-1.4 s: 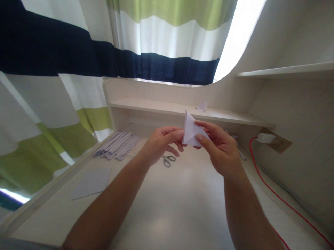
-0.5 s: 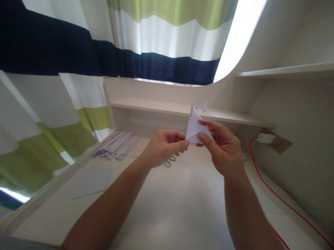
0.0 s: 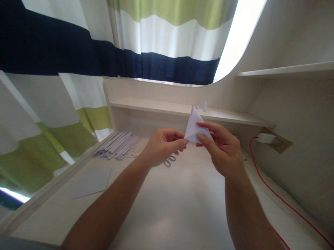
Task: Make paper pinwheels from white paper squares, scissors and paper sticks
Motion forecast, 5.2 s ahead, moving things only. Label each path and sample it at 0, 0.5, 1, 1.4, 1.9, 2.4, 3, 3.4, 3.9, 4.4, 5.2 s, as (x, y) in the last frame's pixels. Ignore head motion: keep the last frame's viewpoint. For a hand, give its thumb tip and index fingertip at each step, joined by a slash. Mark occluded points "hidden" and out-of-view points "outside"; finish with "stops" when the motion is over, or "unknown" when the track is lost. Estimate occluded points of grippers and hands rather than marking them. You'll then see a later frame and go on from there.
folded white paper triangle: (196, 130) (195, 129) (199, 134) (198, 133) (198, 132) (198, 133) (196, 133) (196, 136) (197, 141) (197, 142) (194, 146)
left hand: (190, 142)/(189, 143) (190, 137)/(186, 144) (188, 140)/(188, 143) (188, 139)/(187, 142) (186, 137)/(186, 139) (188, 136)/(185, 136) (186, 133)/(186, 135) (187, 134)/(186, 136) (188, 139)/(188, 142) (188, 139)/(187, 142) (186, 142)/(185, 147)
right hand: (198, 137)/(198, 124) (197, 138)/(195, 127) (202, 132)/(198, 133) (202, 131)/(198, 132) (197, 137)/(196, 135) (196, 139)/(195, 135) (195, 138)/(192, 136) (199, 135)/(197, 134) (203, 133)/(201, 133) (208, 130)/(205, 131) (208, 128)/(203, 129)

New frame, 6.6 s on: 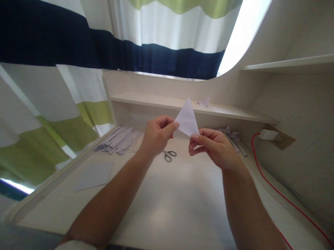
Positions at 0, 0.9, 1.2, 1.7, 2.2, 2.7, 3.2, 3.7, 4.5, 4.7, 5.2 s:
folded white paper triangle: (187, 120) (184, 116) (188, 117) (195, 124) (197, 128) (199, 133) (201, 140) (200, 144) (196, 132) (194, 132) (196, 136)
left hand: (179, 123)/(176, 130) (177, 118)/(174, 126) (180, 120)/(178, 128) (186, 127)/(180, 136) (189, 131)/(185, 135) (191, 134)/(187, 140) (192, 140)/(187, 145) (192, 142)/(187, 146) (187, 132)/(182, 139) (186, 132)/(180, 138) (187, 133)/(187, 130)
right hand: (191, 136)/(192, 144) (193, 136)/(190, 141) (196, 134)/(192, 140) (196, 133)/(195, 139) (200, 129)/(198, 132) (204, 128)/(202, 129) (208, 127)/(207, 128) (213, 123)/(211, 127) (197, 134)/(197, 138) (198, 134)/(195, 133) (198, 134)/(200, 130)

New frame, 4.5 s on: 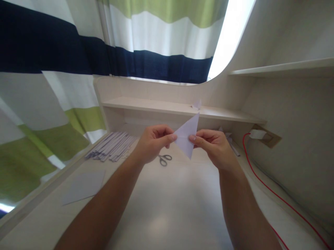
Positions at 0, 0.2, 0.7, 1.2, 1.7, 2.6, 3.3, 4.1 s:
folded white paper triangle: (187, 136) (186, 136) (187, 139) (190, 143) (187, 140) (178, 138) (176, 138) (176, 139)
left hand: (178, 136)/(173, 143) (177, 136)/(172, 142) (178, 137)/(178, 134) (175, 138)/(180, 135) (173, 134)/(177, 131) (181, 136)/(179, 135) (177, 133)/(174, 135) (178, 135)/(176, 134)
right hand: (188, 138)/(188, 142) (189, 137)/(187, 137) (189, 137)/(191, 133) (194, 136)/(191, 134) (190, 134)/(186, 126) (182, 141)/(181, 142) (184, 140)/(183, 140) (186, 140)/(185, 139)

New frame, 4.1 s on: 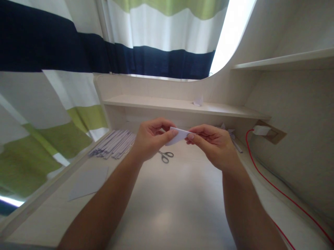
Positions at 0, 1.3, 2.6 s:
left hand: (180, 131)/(177, 130) (184, 133)/(181, 134) (185, 136)/(183, 138)

